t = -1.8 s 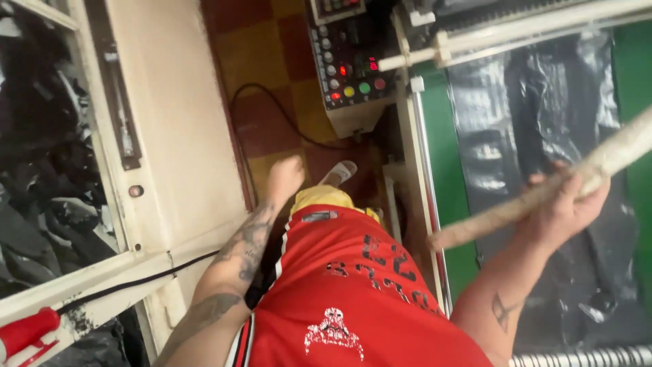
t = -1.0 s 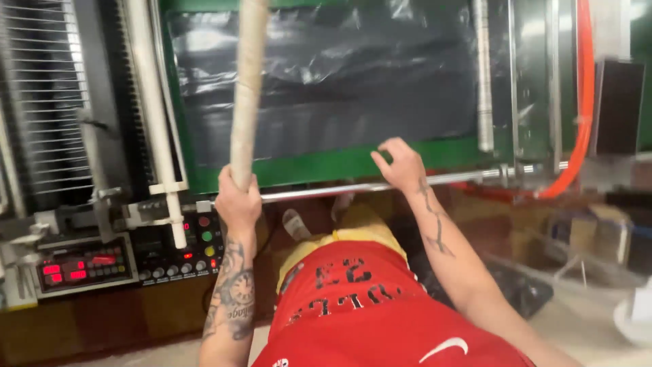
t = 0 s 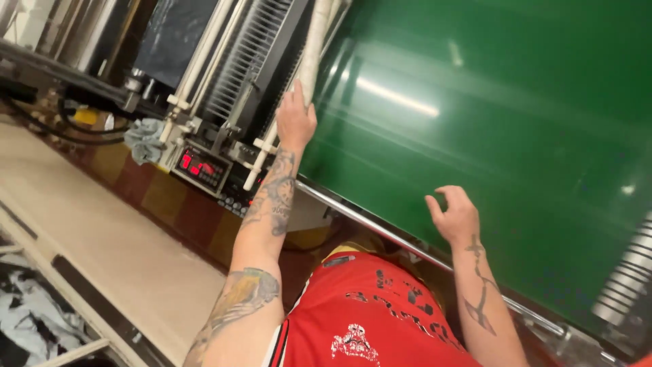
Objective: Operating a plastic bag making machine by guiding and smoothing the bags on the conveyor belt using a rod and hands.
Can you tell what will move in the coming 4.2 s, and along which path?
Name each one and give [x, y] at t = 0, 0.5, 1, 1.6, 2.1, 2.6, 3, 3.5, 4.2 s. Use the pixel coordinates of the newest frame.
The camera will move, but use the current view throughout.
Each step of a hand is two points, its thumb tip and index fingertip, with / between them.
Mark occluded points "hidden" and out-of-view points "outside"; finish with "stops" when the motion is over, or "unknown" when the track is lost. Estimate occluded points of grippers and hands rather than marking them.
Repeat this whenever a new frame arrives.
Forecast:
long white wrapped rod: [308, 71] [452, 83] [453, 106] [341, 127] [319, 106] [364, 46] [562, 111] [363, 124] [323, 62]
left hand: [312, 107]/[299, 82] [449, 96]/[447, 78] [451, 116]/[454, 108] [327, 170]/[317, 152] [318, 142]/[304, 120] [366, 76]/[355, 53] [561, 113]/[562, 97] [345, 163]/[339, 139] [328, 88]/[315, 65]
right hand: [425, 199]/[436, 193] [411, 222]/[419, 224] [434, 211]/[441, 216] [439, 221]/[461, 201] [443, 225]/[461, 201] [451, 217]/[458, 208] [438, 231]/[450, 239] [446, 222]/[464, 204] [452, 219]/[464, 207]

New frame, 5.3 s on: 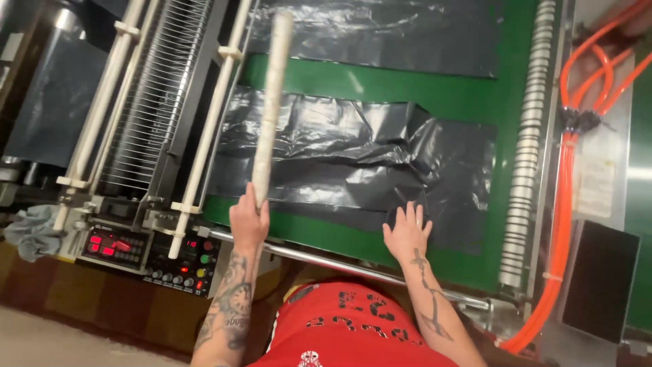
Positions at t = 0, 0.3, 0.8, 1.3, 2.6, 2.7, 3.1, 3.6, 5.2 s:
long white wrapped rod: [264, 163] [229, 149] [339, 118] [362, 145] [412, 130] [433, 129] [311, 151] [254, 164] [225, 160]
left hand: [267, 202]/[253, 183] [245, 180]/[224, 165] [344, 131]/[328, 116] [364, 154]/[357, 134] [406, 137]/[401, 119] [434, 134]/[429, 121] [308, 169]/[303, 147] [254, 192]/[248, 171] [233, 185]/[215, 166]
right hand: [386, 227]/[400, 209] [377, 230]/[395, 211] [380, 236]/[396, 222] [380, 233]/[387, 224] [386, 236]/[393, 237] [391, 239]/[393, 240] [376, 233]/[387, 217] stops

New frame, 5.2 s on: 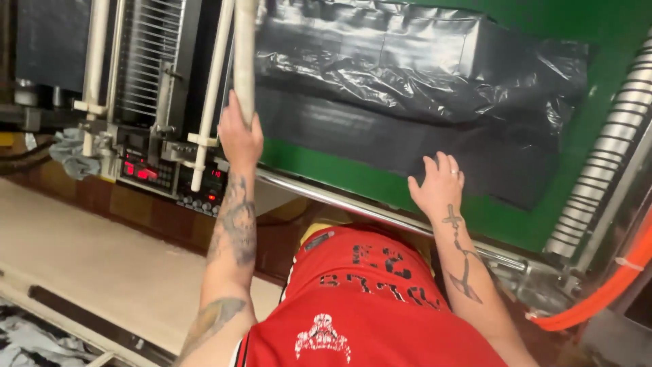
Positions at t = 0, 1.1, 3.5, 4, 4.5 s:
long white wrapped rod: [244, 87] [404, 54] [219, 15] [379, 51] [348, 43]
left hand: [255, 116]/[233, 94] [409, 24]/[407, 9] [235, 21]/outside [382, 33]/[385, 21] unknown
right hand: [412, 181]/[426, 160] [405, 187]/[410, 185] [417, 322]/[390, 341] [394, 288]/[409, 333] [411, 280]/[399, 283]

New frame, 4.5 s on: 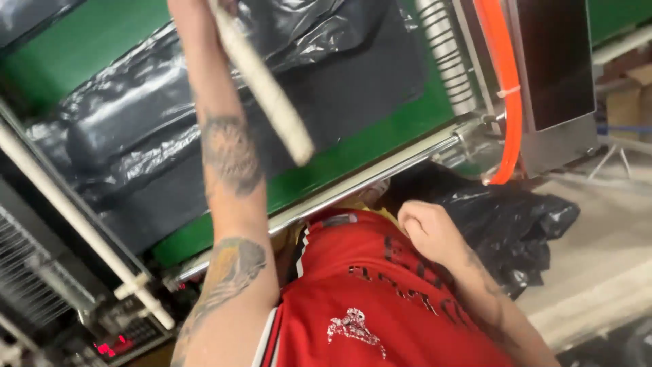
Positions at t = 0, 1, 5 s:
long white wrapped rod: [179, 71] [97, 115] hidden
right hand: [409, 219]/[403, 230] [364, 147]/[369, 126] [374, 167]/[398, 151]

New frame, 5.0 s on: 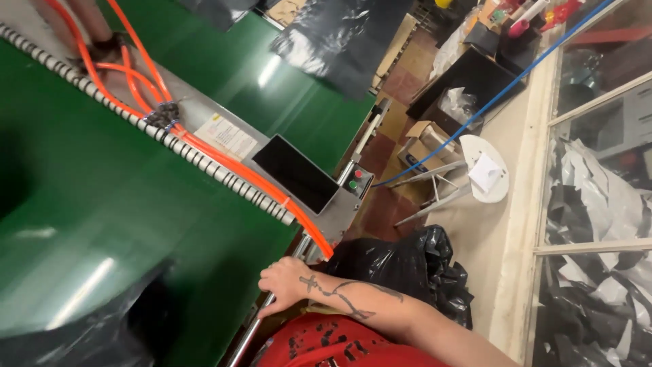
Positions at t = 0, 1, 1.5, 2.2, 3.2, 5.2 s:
long white wrapped rod: hidden [87, 294] outside outside outside hidden
left hand: [41, 320]/[18, 319] [100, 306]/[67, 299] outside outside outside outside
right hand: [259, 318]/[276, 290] [254, 298]/[258, 282] [217, 296]/[204, 272] [222, 296]/[213, 270] [241, 294]/[237, 280] [203, 292]/[198, 261]

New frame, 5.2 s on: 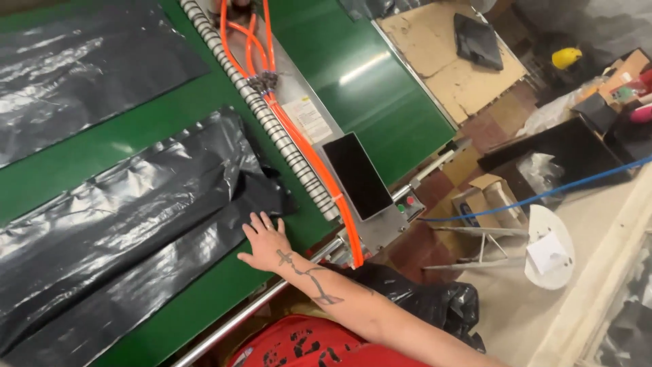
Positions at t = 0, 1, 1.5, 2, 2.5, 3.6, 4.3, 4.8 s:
long white wrapped rod: hidden [214, 128] [53, 300] outside [203, 135] outside [229, 125] [65, 253]
left hand: [57, 339]/[26, 328] [230, 143]/[205, 125] [103, 327]/[43, 322] [22, 269]/outside [226, 149]/[194, 131] outside [249, 143]/[219, 126] [106, 276]/[56, 260]
right hand: [240, 257]/[246, 228] [268, 261]/[273, 251] [257, 254]/[257, 224] [260, 260]/[260, 233] [263, 254]/[267, 244] [255, 262]/[259, 227] [273, 261]/[282, 257] [258, 259]/[259, 232]

